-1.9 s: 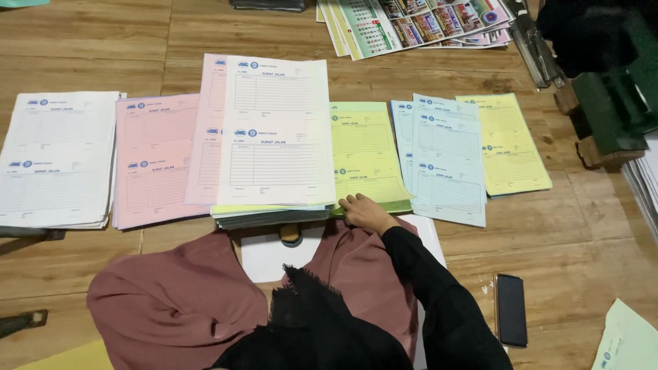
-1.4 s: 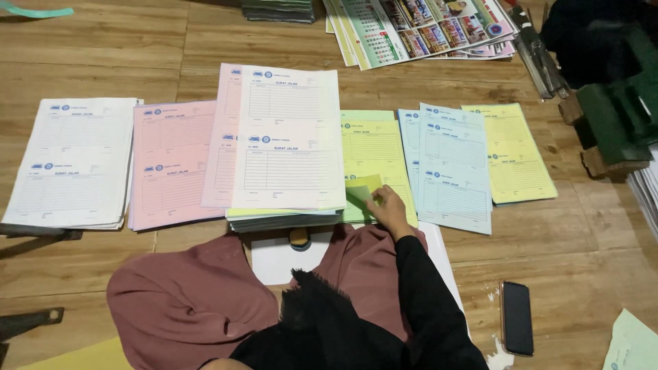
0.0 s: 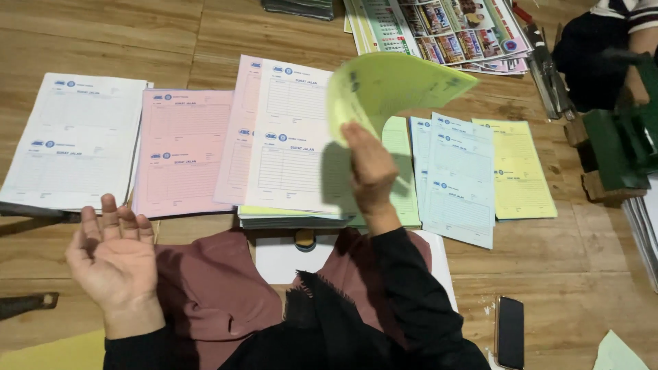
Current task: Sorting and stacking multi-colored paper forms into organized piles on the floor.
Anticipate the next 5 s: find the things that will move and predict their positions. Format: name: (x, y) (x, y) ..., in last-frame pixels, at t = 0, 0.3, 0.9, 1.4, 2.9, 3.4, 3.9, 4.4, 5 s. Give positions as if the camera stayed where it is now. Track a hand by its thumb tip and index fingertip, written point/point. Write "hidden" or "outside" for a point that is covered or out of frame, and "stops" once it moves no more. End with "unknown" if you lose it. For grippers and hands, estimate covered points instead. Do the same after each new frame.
yellow form sheet: (386, 95) (308, 145) (402, 80) (412, 140) (467, 181) (474, 171) (400, 169) (378, 174) (382, 179)
green form sheet: (344, 108) (360, 100) (397, 82) (377, 175) (377, 175) (377, 175) (377, 175) (377, 175) (380, 125)
blue form sheet: (462, 180) (462, 180) (462, 180) (462, 180) (462, 180) (481, 178) hidden hidden hidden
left hand: (81, 231)/(85, 206) (96, 232)/(99, 209) (146, 222)/(150, 197) (289, 247)/(289, 222) (371, 309)/(381, 295) (371, 313)/(382, 302) (359, 319)/(371, 309) (344, 325)/(355, 314) (337, 326)/(348, 315)
right hand: (352, 143)/(346, 129) (274, 193)/(267, 177) (454, 103)/(453, 100) (385, 191)/(383, 187) (443, 246)/(447, 233) (476, 204)/(473, 198) (371, 209)/(369, 206) (355, 222)/(359, 223) (360, 220)/(361, 218)

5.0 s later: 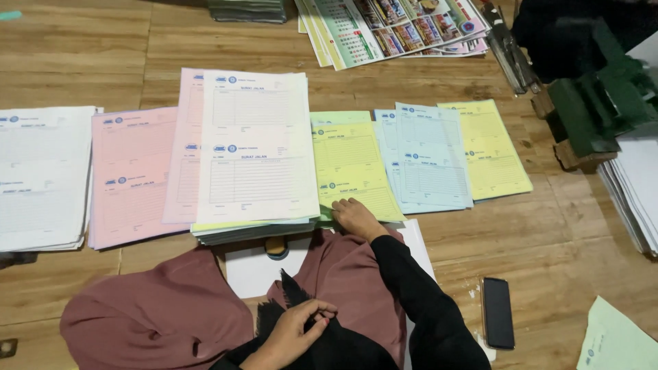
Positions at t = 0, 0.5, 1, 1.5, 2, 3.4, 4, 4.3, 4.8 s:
yellow form sheet: (354, 171) (346, 148) (360, 117) (363, 118) hidden (248, 154) (251, 151) (256, 151) (263, 158)
green form sheet: (339, 117) (347, 181) (371, 167) (374, 168) (385, 168) (300, 107) (302, 108) (305, 104) hidden
blue form sheet: hidden hidden hidden hidden hidden (290, 107) (295, 98) (297, 95) hidden
left hand: (322, 324)/(332, 311) (292, 283)/(308, 279) (290, 284)/(307, 279) (290, 285)/(306, 280) (291, 283)/(306, 278) (177, 190)/(204, 182) (217, 180)/(189, 174) (185, 122)/(167, 129) (201, 122)/(182, 132)
right hand: (338, 214)/(338, 213) (362, 192)/(366, 195) (402, 200)/(399, 199) (399, 200)/(397, 203) (410, 187)/(438, 185) (272, 148)/(289, 130) (307, 170)/(324, 162) (317, 125)/(333, 122) (314, 125)/(329, 129)

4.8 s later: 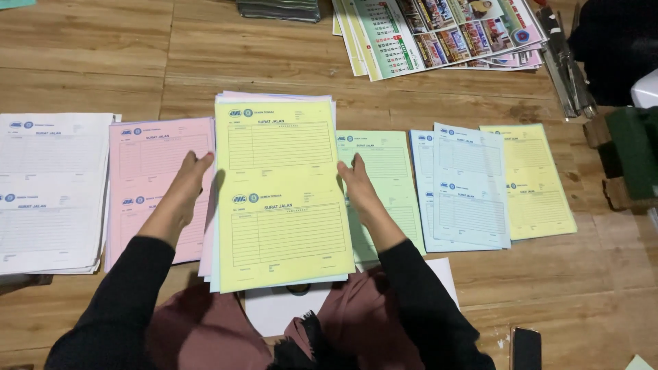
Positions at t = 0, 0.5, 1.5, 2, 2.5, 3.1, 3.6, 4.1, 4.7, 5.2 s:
white form sheet: (49, 192) (49, 192) (49, 192) (49, 192) (49, 192) (49, 207) (42, 186) (37, 196) (136, 178) (147, 202)
left hand: (215, 155)/(195, 158) (228, 216)/(199, 210) (309, 295)/(329, 223) (244, 259)/(214, 235) (124, 271)/(100, 247) (59, 268)/(58, 263) (1, 259)/outside outside (150, 222)/(150, 221) (177, 247)/(181, 246)
right hand: (342, 161)/(357, 159) (331, 225)/(352, 212) (281, 107)/(294, 107) (353, 246)/(363, 221) (552, 276)/(569, 255) (393, 293)/(401, 277) (387, 284)/(389, 275) (389, 288)/(391, 281) (389, 289)/(391, 279) (382, 290)/(384, 282)

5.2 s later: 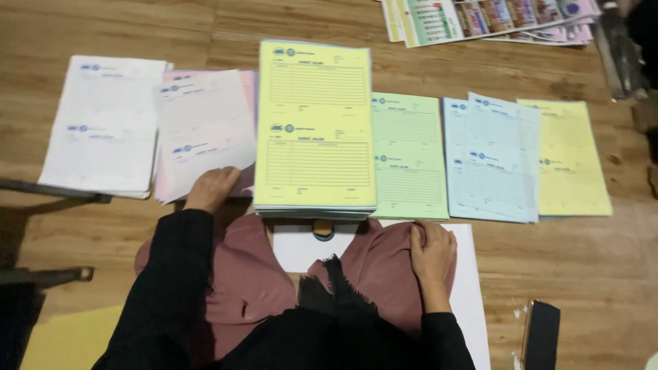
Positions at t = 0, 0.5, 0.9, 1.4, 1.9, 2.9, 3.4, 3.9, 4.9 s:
white form sheet: (206, 134) (209, 140) (202, 134) (199, 147) (210, 141) (326, 118) (324, 122) (318, 119) (318, 119)
pink form sheet: (245, 92) (245, 92) (245, 92) (245, 92) (216, 155) (267, 132) (268, 134) (254, 134) (254, 134)
yellow form sheet: (568, 157) (568, 157) (568, 157) (568, 157) (568, 157) (568, 157) (568, 157) (582, 139) (586, 139)
left hand: (228, 174)/(232, 174) (240, 189)/(245, 184) (241, 201)/(243, 179) (235, 199)/(236, 183) (231, 192)/(222, 194) (366, 179)/(380, 168) (372, 199)/(381, 180) stops
right hand: (412, 227)/(414, 222) (444, 215)/(445, 208) (502, 214)/(511, 191) (496, 218)/(495, 208) (430, 220)/(433, 213) (425, 221)/(423, 219) (479, 205)/(475, 200) (567, 202)/(571, 184) (606, 197)/(610, 199)

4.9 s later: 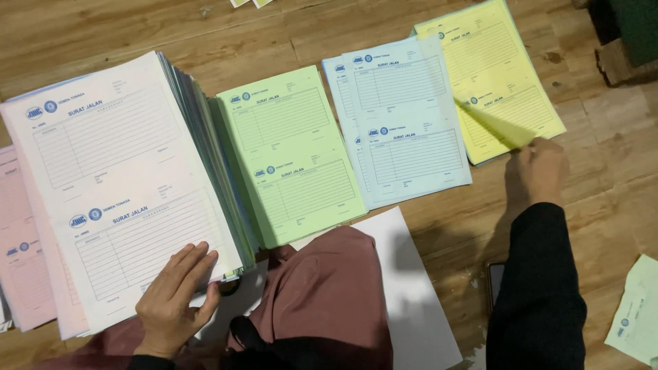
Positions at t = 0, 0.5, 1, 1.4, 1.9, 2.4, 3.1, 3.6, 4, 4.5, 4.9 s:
yellow form sheet: (493, 82) (475, 99) (436, 131) (390, 124) (283, 172) (278, 187) (285, 177) (276, 165) (279, 164) (47, 180) outside
blue form sheet: (405, 120) (405, 120) (392, 131) (393, 132) hidden hidden hidden hidden hidden hidden hidden
green form sheet: (291, 156) (291, 156) (291, 156) (291, 156) (291, 156) (243, 136) (281, 188) (290, 176) (299, 177) (188, 105) (19, 201)
left hand: (212, 279)/(213, 256) (212, 280)/(214, 257) (206, 280)/(206, 257) (200, 286)/(196, 264) (177, 330)/(158, 306) (13, 334)/outside outside outside/(73, 361) outside outside outside
right hand: (531, 146)/(536, 147) (433, 157)/(432, 157) (403, 218)/(408, 204) (408, 177)/(408, 171) (272, 234)/(273, 229) (281, 241)/(280, 238) (275, 223)/(286, 219) (280, 207)/(294, 206) (287, 204)/(299, 206) (110, 196)/(86, 181) (49, 336)/(33, 330)

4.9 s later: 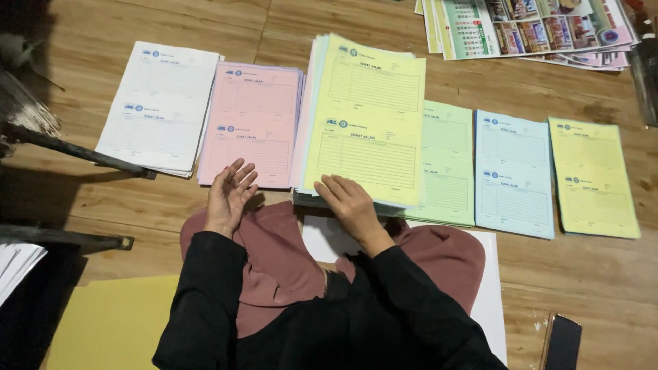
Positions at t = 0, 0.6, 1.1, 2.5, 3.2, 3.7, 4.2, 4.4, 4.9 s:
left hand: (225, 168)/(240, 160) (273, 114)/(275, 112) (326, 81)/(306, 84) (375, 312)/(377, 309) (365, 312)/(367, 308) (387, 242)/(395, 217) (384, 211)/(400, 163) (370, 186)/(352, 140) (315, 179)/(293, 154)
right hand: (322, 191)/(314, 183) (403, 123)/(423, 110) (421, 107)/(440, 104) (431, 295)/(427, 288) (446, 273)/(437, 266) (386, 105)/(391, 87) (365, 56)/(381, 45) (402, 66)/(420, 47) (452, 184)/(453, 173)

